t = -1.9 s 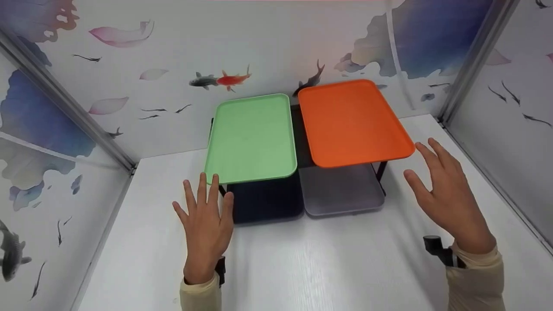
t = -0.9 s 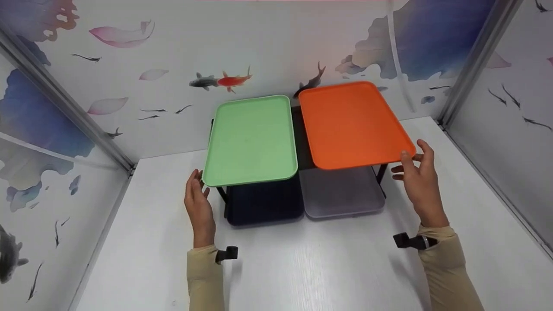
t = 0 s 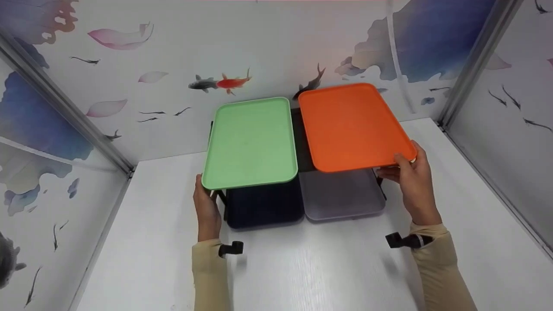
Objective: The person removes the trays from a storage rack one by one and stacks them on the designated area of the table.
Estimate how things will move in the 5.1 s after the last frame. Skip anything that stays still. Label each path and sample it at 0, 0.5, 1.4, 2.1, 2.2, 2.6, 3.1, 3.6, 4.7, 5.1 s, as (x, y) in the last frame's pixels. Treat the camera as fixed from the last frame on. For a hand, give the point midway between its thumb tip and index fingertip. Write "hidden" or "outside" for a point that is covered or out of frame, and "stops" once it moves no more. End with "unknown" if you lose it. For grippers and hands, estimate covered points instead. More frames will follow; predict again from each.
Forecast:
orange plastic tray: (354, 127) (361, 131) (375, 134) (378, 138) (378, 139) (375, 146) (371, 156) (365, 175) (359, 187) (355, 193)
right hand: (404, 147) (417, 149) (439, 154) (451, 155) (452, 154) (455, 156) (456, 156) (453, 157) (450, 160) (442, 161)

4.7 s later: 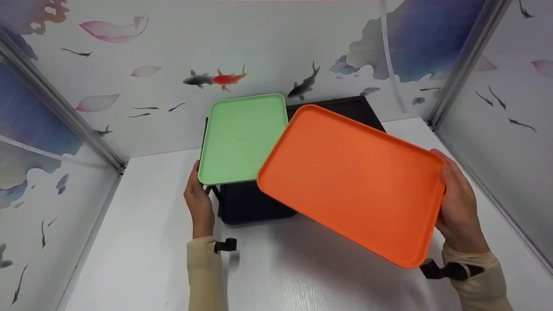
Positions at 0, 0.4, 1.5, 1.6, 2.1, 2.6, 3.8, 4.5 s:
orange plastic tray: (353, 182) (349, 188) (341, 208) (340, 211) (333, 224) (328, 234) (324, 245) (322, 253)
right hand: (440, 156) (433, 157) (419, 165) (417, 166) (405, 172) (396, 179) (387, 187) (380, 193)

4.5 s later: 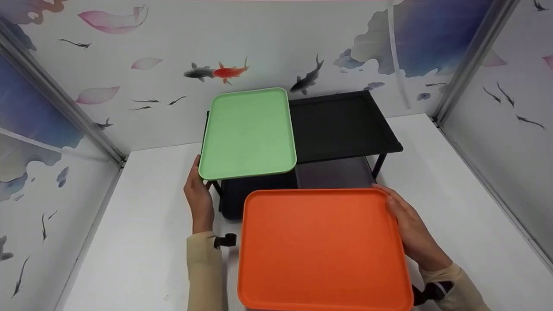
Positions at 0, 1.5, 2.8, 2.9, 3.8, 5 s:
orange plastic tray: (323, 250) (322, 260) (322, 265) (322, 265) (318, 267) (316, 268)
right hand: (383, 191) (374, 201) (372, 207) (371, 208) (364, 212) (364, 213)

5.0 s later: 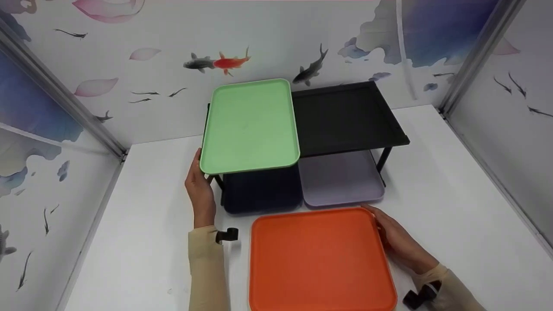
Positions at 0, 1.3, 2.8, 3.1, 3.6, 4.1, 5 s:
light green plastic tray: (251, 125) (251, 125) (251, 125) (251, 125) (251, 125) (252, 126) (261, 130)
right hand: (368, 207) (378, 208) (362, 169) (337, 160) (311, 147) (297, 145) (312, 148)

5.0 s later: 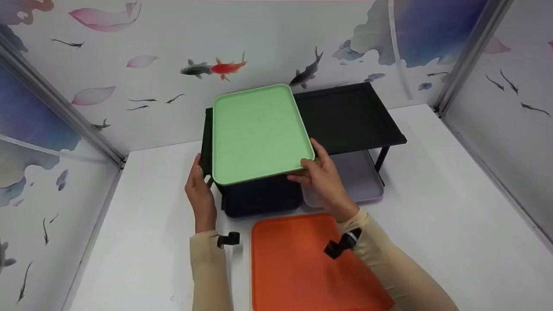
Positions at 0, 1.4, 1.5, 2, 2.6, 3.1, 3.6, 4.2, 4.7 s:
light green plastic tray: (260, 133) (320, 136) (321, 137) (322, 138) (338, 141) (353, 144) (362, 155) (372, 171) (371, 174)
right hand: (311, 150) (392, 143) (392, 145) (369, 155) (398, 150) (431, 149) (442, 161) (454, 181) (452, 185)

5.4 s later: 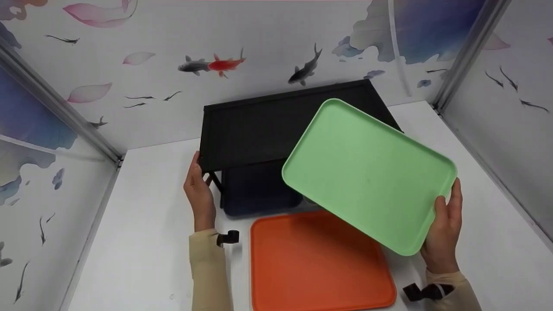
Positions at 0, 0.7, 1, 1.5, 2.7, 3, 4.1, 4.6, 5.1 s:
light green plastic tray: (369, 175) (366, 179) (365, 180) (362, 182) (357, 187) (355, 188) (352, 192) (350, 193) (347, 196)
right hand: (451, 185) (448, 186) (447, 186) (445, 187) (439, 188) (437, 188) (433, 189) stops

